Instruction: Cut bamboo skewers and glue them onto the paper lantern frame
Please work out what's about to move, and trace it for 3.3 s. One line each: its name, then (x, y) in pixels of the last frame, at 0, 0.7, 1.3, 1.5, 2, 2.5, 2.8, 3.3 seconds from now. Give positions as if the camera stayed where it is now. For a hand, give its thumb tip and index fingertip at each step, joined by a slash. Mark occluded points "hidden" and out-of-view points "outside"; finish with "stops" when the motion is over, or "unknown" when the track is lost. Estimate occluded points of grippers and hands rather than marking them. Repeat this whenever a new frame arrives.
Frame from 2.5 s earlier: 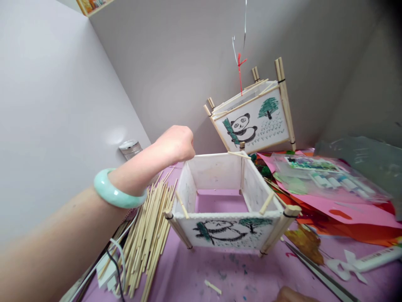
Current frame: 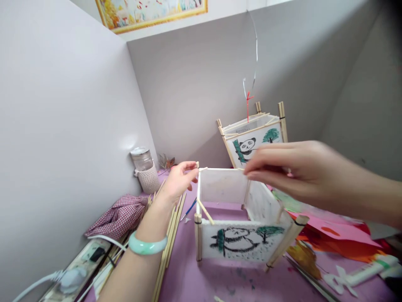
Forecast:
left hand: (200, 170)/(199, 165) (205, 177)/(202, 165) (204, 178)/(202, 165) (205, 178)/(203, 165) (200, 170)/(200, 164) (198, 171)/(199, 165) stops
right hand: (239, 170)/(238, 176) (204, 167)/(203, 169) (203, 167)/(204, 170) (203, 168)/(204, 170) (211, 160)/(208, 164) (212, 166)/(206, 170) (208, 166)/(204, 169) (203, 167)/(206, 169)

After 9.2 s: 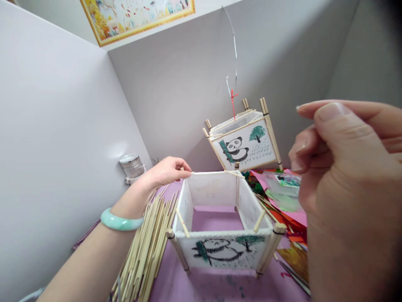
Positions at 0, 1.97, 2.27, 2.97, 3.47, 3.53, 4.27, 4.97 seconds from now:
open panda paper lantern frame with corner braces: (220, 225) (219, 227) (218, 222) (222, 220) (225, 235) (226, 235) stops
lilac hot glue gun: hidden hidden (245, 172) (235, 151) (234, 164) (231, 162) (208, 171) (206, 173)

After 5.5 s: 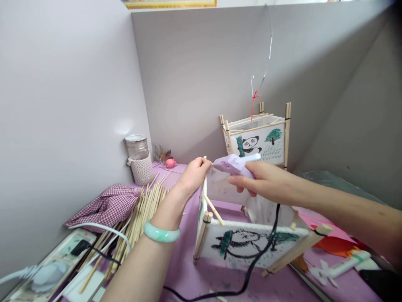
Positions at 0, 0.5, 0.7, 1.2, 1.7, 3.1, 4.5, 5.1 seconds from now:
lilac hot glue gun: (235, 167) (231, 185) (229, 182) (230, 179) (239, 165) (237, 164) (242, 157) (230, 159)
left hand: (214, 163)/(211, 169) (213, 163)/(212, 168) (213, 163)/(212, 168) (213, 163)/(212, 168) (211, 163)/(213, 168) (212, 163)/(212, 168) (214, 160)/(215, 166) (197, 144)/(212, 164)
right hand: (227, 178)/(239, 189) (241, 193)/(240, 189) (239, 190)/(234, 182) (241, 187)/(239, 180) (234, 180)/(239, 184) (231, 176)/(240, 190) (231, 166)/(239, 185) (222, 171)/(227, 184)

